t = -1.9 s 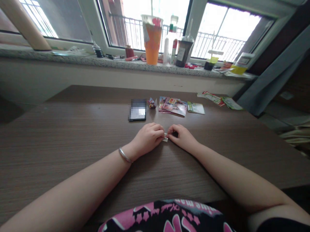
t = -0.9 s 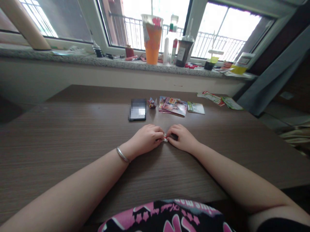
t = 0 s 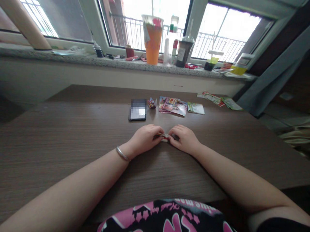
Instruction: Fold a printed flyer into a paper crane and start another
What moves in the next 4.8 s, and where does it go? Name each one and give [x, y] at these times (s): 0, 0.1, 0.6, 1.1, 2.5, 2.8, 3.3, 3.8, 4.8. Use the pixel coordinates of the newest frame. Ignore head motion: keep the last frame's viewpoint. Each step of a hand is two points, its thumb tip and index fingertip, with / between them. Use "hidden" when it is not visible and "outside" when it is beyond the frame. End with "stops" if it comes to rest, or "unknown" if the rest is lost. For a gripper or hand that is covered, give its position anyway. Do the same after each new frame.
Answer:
colorful folded flyer paper crane: [164, 137] [164, 137] [163, 136] [161, 133] [165, 130] [163, 133] [161, 130] [163, 131] [165, 134]
left hand: [162, 137]/[162, 135] [162, 137]/[162, 136] [163, 137]/[162, 136] [166, 138]/[163, 137] [165, 135]/[167, 139] [165, 138]/[166, 139] [164, 133]/[164, 135] [164, 135]/[165, 135] [165, 135]/[165, 126]

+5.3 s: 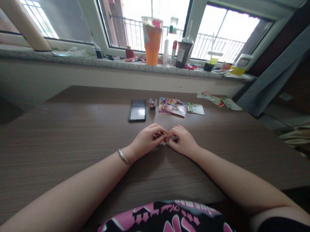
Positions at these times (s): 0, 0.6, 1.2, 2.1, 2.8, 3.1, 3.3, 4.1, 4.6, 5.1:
left hand: [165, 136]/[167, 136] [165, 135]/[166, 135] [166, 136]/[166, 137] [165, 135]/[164, 137] [167, 139]/[165, 138] [167, 138]/[168, 138] [168, 140]/[167, 142] [168, 141]/[168, 143] [169, 144]/[167, 146] [169, 144]/[166, 146]
right hand: [170, 140]/[170, 140] [169, 137]/[170, 139] [168, 137]/[169, 138] [167, 138]/[168, 140] [169, 136]/[169, 137] [168, 135]/[169, 136] [168, 135]/[168, 135] [170, 132]/[171, 133] [170, 134]/[169, 133] [168, 135]/[170, 134]

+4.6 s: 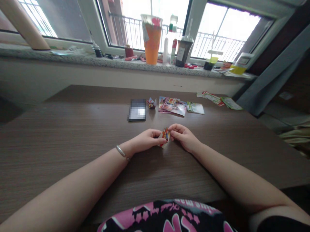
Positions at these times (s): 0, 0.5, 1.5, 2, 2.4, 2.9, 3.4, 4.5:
left hand: [169, 142]/[167, 145] [168, 143]/[166, 145] [170, 138]/[167, 140] [170, 136]/[167, 138] [169, 135]/[165, 139] stops
right hand: [170, 133]/[169, 132] [168, 134]/[170, 133] [170, 135]/[170, 135] [170, 135]/[170, 136] [170, 135]/[170, 136] [170, 135]/[170, 136] [169, 135]/[169, 136] [166, 138]/[167, 138]

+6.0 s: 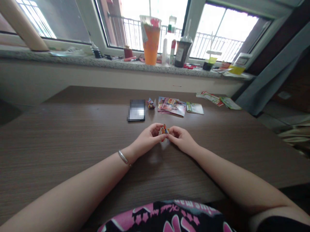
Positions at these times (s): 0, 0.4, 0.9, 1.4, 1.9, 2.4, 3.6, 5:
left hand: [168, 136]/[166, 128] [168, 135]/[167, 132] [165, 133]/[167, 134] [167, 135]/[168, 136] [164, 132]/[162, 135] [166, 135]/[166, 133] [166, 135]/[164, 136] [160, 130]/[155, 130]
right hand: [165, 135]/[167, 137] [167, 132]/[169, 133] [172, 129]/[171, 133] [168, 133]/[170, 135] [166, 133]/[167, 136] [167, 132]/[168, 134] [168, 134]/[168, 135] [171, 128]/[177, 131]

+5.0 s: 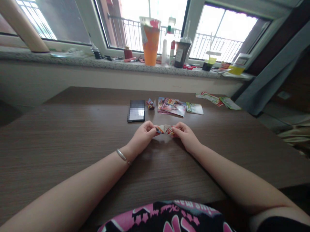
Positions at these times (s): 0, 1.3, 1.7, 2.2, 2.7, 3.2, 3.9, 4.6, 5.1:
left hand: [159, 130]/[154, 130] [163, 131]/[161, 134] [163, 130]/[160, 132] [164, 130]/[160, 133] [164, 130]/[158, 132] [164, 130]/[161, 134] [163, 126]/[163, 130] [163, 128]/[164, 131] [162, 127]/[161, 131]
right hand: [171, 128]/[176, 131] [165, 134]/[167, 135] [168, 130]/[172, 133] [167, 131]/[170, 134] [169, 130]/[171, 132] [167, 129]/[168, 131] [169, 127]/[169, 129] [171, 125]/[167, 127] [169, 128]/[169, 129]

